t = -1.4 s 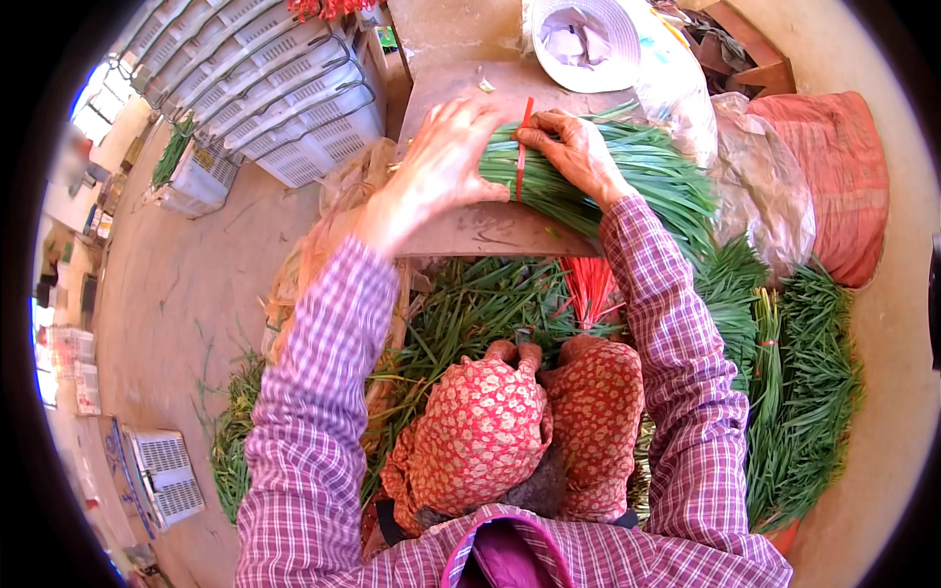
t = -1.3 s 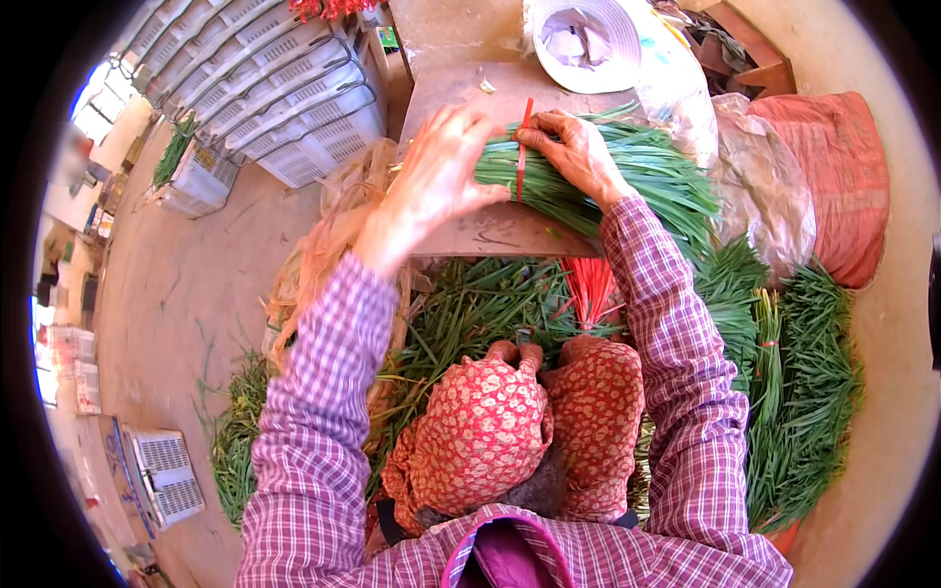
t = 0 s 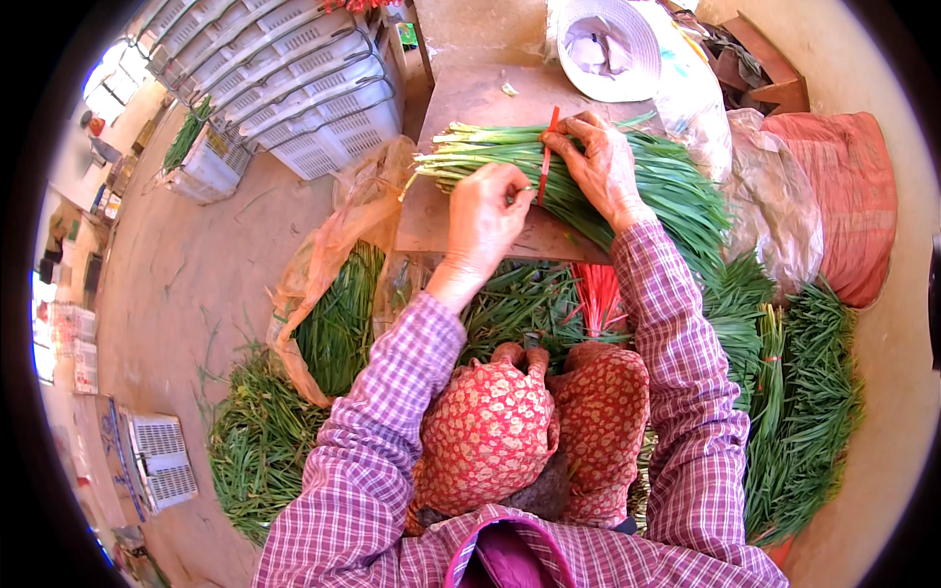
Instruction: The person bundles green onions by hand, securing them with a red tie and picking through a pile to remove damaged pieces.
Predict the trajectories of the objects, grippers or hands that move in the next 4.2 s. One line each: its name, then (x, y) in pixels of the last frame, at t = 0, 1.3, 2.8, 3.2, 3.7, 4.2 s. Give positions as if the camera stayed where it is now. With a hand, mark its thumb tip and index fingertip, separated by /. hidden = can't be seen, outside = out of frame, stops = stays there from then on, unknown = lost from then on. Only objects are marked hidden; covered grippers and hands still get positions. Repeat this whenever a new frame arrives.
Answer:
bundle of green onions: (588, 173) (549, 159) (588, 192) (592, 191) (582, 196) (581, 205)
red plastic tie: (545, 159) (554, 177) (534, 205) (531, 213) (530, 220) (527, 229)
orange plastic bag: (346, 257) (358, 293) (323, 239) stops
left hand: (535, 193)/(522, 191) (282, 251)/(272, 245) (519, 154)/(519, 141) (508, 119)/(490, 126) (512, 135)/(502, 137) (518, 162)/(516, 154)
right hand: (549, 139)/(553, 134) (551, 124)/(552, 118) (533, 168)/(542, 162) (529, 176)/(536, 171) (530, 190)/(534, 181) (530, 202)/(530, 187)

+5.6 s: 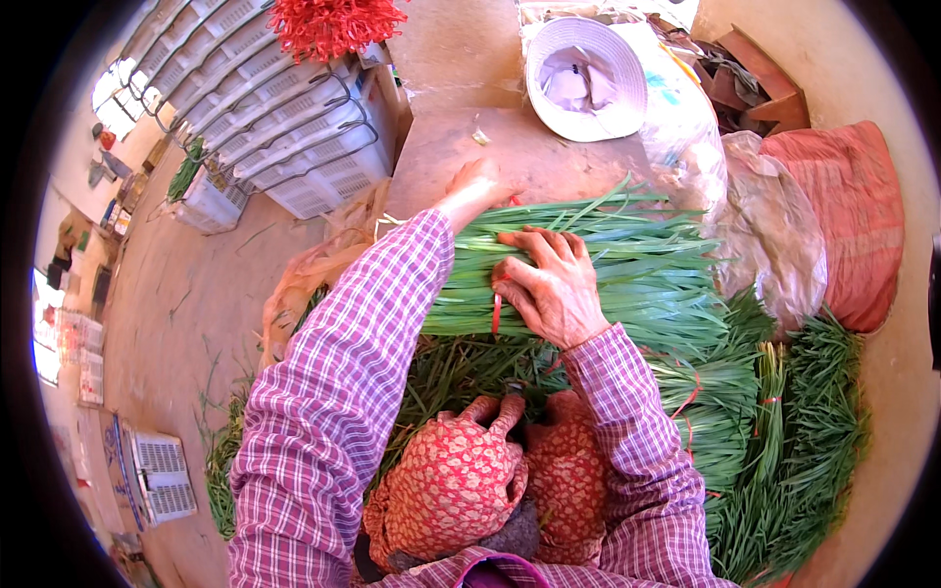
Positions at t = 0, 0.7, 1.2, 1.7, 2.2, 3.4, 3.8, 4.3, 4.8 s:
bundle of green onions: (556, 269) (556, 270) (559, 269) (556, 272) (550, 271) (547, 268) (541, 265) stops
red plastic tie: (497, 306) (507, 266) (514, 263) (513, 268) (512, 268) (501, 247) (505, 243) (513, 211) (514, 179)
left hand: (521, 190)/(502, 188) (513, 214)/(509, 209) (515, 219)/(513, 213) (514, 228)/(514, 221) (512, 296)/(513, 230) (485, 303)/(506, 241) (511, 211)/(505, 216) (503, 224)/(496, 227) (496, 233)/(498, 218)
right hand: (499, 287)/(506, 272) (510, 253)/(521, 242) (513, 236)/(525, 233) (510, 242)/(522, 241) (512, 234)/(536, 230) (493, 177)/(497, 172) (509, 165)/(510, 158) (512, 194)/(534, 179) (506, 197)/(502, 188)

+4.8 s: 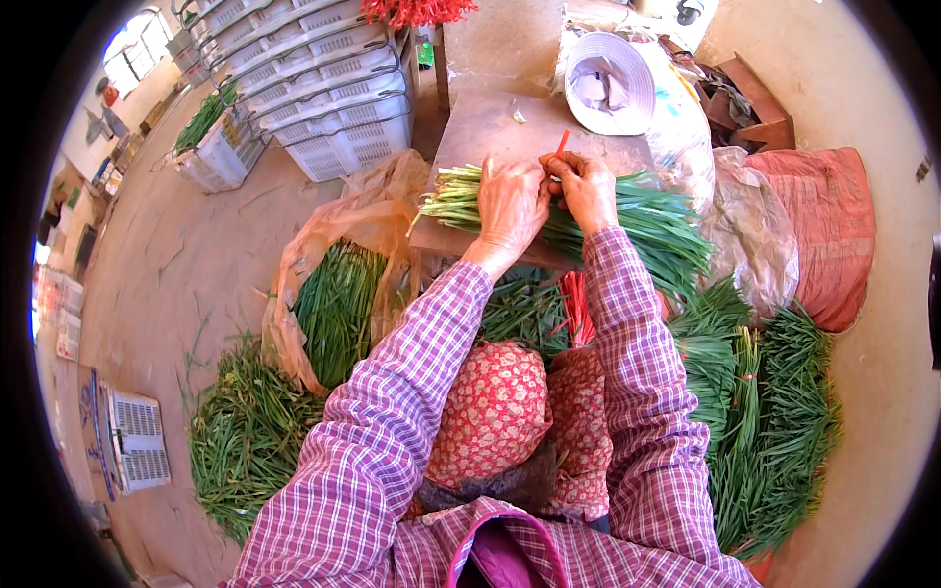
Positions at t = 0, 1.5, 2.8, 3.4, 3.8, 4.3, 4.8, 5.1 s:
bundle of green onions: (573, 218) (497, 103) (603, 205) (586, 233) (593, 224) (587, 230) (611, 244) (613, 237)
red plastic tie: (560, 150) (528, 173) (574, 165) (572, 209) (563, 210) (563, 215) (577, 233) (577, 249)
left hand: (541, 190)/(544, 179) (476, 182)/(468, 137) (517, 270)/(527, 172) (505, 261)/(546, 168) (519, 240)/(534, 188) (541, 258)/(545, 192) (541, 241)/(540, 204) (551, 246)/(551, 208)
right hand: (553, 162)/(547, 157) (570, 143)/(551, 146) (576, 176)/(563, 177) (588, 156)/(575, 153) (553, 140)/(539, 142) (558, 143)/(543, 147) (584, 237)/(569, 239) (565, 311)/(552, 307)

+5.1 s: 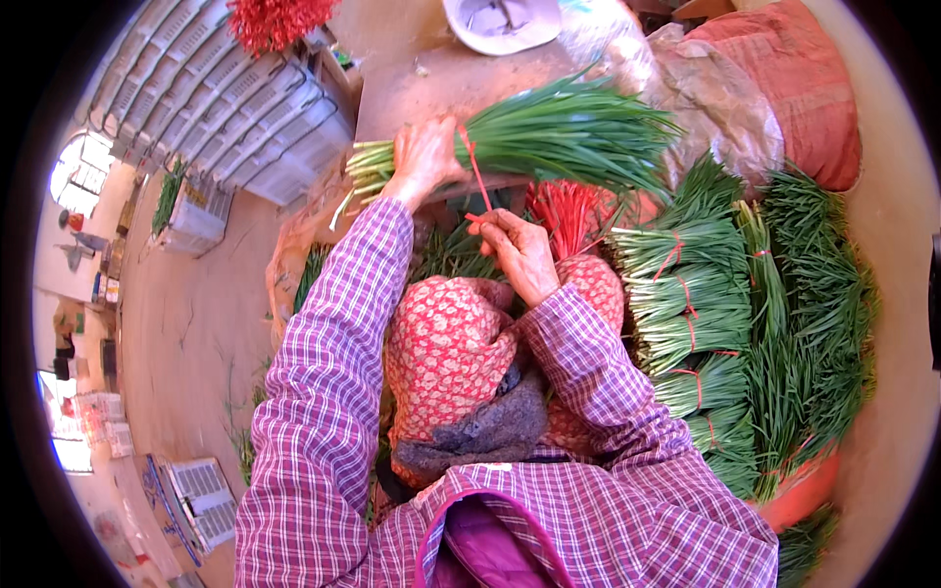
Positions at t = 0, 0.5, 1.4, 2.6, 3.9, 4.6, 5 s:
bundle of green onions: (526, 140) (470, 90) (176, 315) (168, 355) (150, 394) (170, 385) (179, 409)
red plastic tie: (473, 162) (409, 116) (176, 285) (148, 335) hidden (195, 373) (167, 395)
dark grey cloth: (485, 426) (485, 426) (485, 426) (485, 426) (239, 373) (265, 367) (253, 287)
left hand: (466, 172)/(451, 137) (413, 153)/(382, 99) (155, 327)/(193, 267) (140, 372)/(157, 333) (189, 381)/(191, 355) (172, 390)/(184, 358) (156, 426)/(171, 374)
right hand: (484, 226)/(473, 227) (427, 101)/(421, 113) (249, 349)/(228, 340) (275, 309)/(277, 299) (246, 420)/(210, 419) (303, 392)/(266, 400) (221, 287)/(236, 291)

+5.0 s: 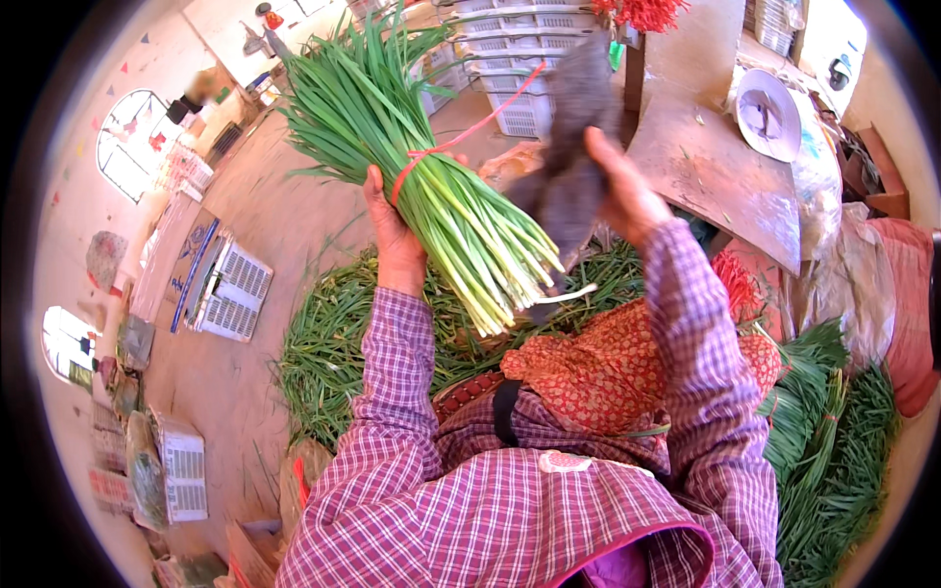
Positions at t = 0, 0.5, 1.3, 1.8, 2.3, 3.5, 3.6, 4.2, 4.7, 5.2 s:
bundle of green onions: (415, 176) (436, 178) (426, 153) (523, 147) (532, 170) (607, 134) (662, 109) (897, 441) (845, 414) (866, 453)
red plastic tie: (416, 156) (422, 144) (460, 193) (544, 223) (542, 238) (589, 181) (636, 181) hidden hidden (887, 442)
dark grey cloth: (570, 162) (581, 297) (611, 391) (633, 413) stops
left hand: (375, 165)/(434, 148) (395, 153)/(426, 148) (441, 168)/(437, 149) (531, 193)/(524, 162) (538, 205)/(533, 176) (582, 146)/(573, 119) (638, 140)/(628, 105) (862, 464)/(906, 412) (816, 413)/(831, 451) (863, 449)/(872, 504)
right hand: (594, 137)/(564, 151) (604, 254)/(574, 228) (623, 425)/(626, 377) (576, 175)/(582, 153) (581, 180)/(581, 166) (603, 237)/(622, 193) (633, 237)/(662, 176) (844, 407)/(863, 395) (782, 475)/(843, 480) (848, 471)/(863, 481)

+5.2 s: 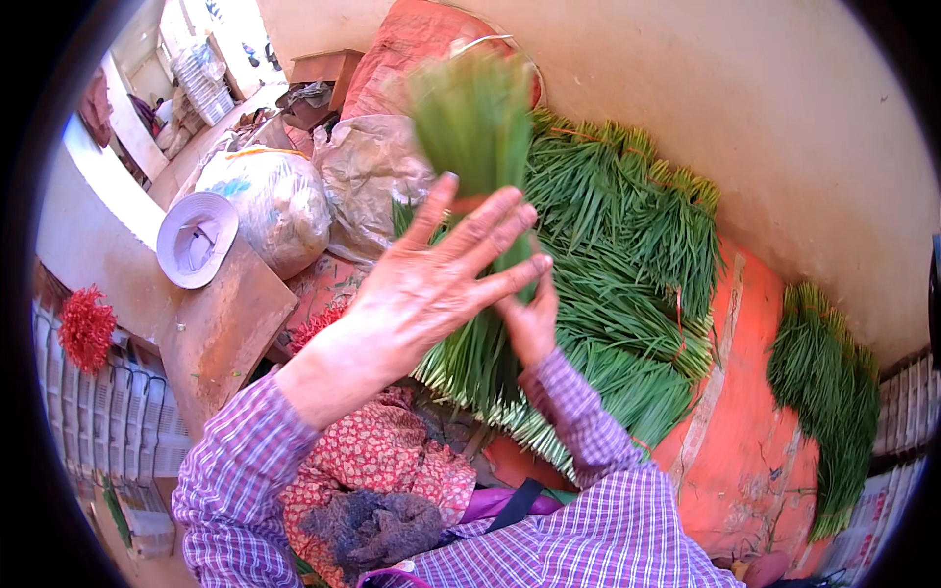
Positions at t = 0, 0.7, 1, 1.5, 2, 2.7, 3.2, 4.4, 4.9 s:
orange plastic bag: (197, 457) (197, 457) (197, 457) (197, 457) (197, 457) (197, 457) (182, 515) (208, 505) (204, 501)
red plastic tie: hidden hidden hidden hidden (379, 356) (252, 340) (224, 348) stops
left hand: (428, 291)/(516, 256) (237, 428)/(221, 401) (215, 489)/(209, 481) (254, 540)/(253, 536) (270, 546)/(271, 543) (241, 516)/(245, 514) (205, 538)/(207, 544) (250, 507)/(235, 514) (241, 510)/(232, 515)
right hand: (481, 282)/(520, 233) (358, 335)/(359, 335) (344, 344)/(351, 342) (344, 327)/(351, 329) (365, 330)/(373, 330) (221, 312)/(225, 304) (227, 501)/(240, 500) (178, 462)/(183, 465) (185, 471)/(187, 463)

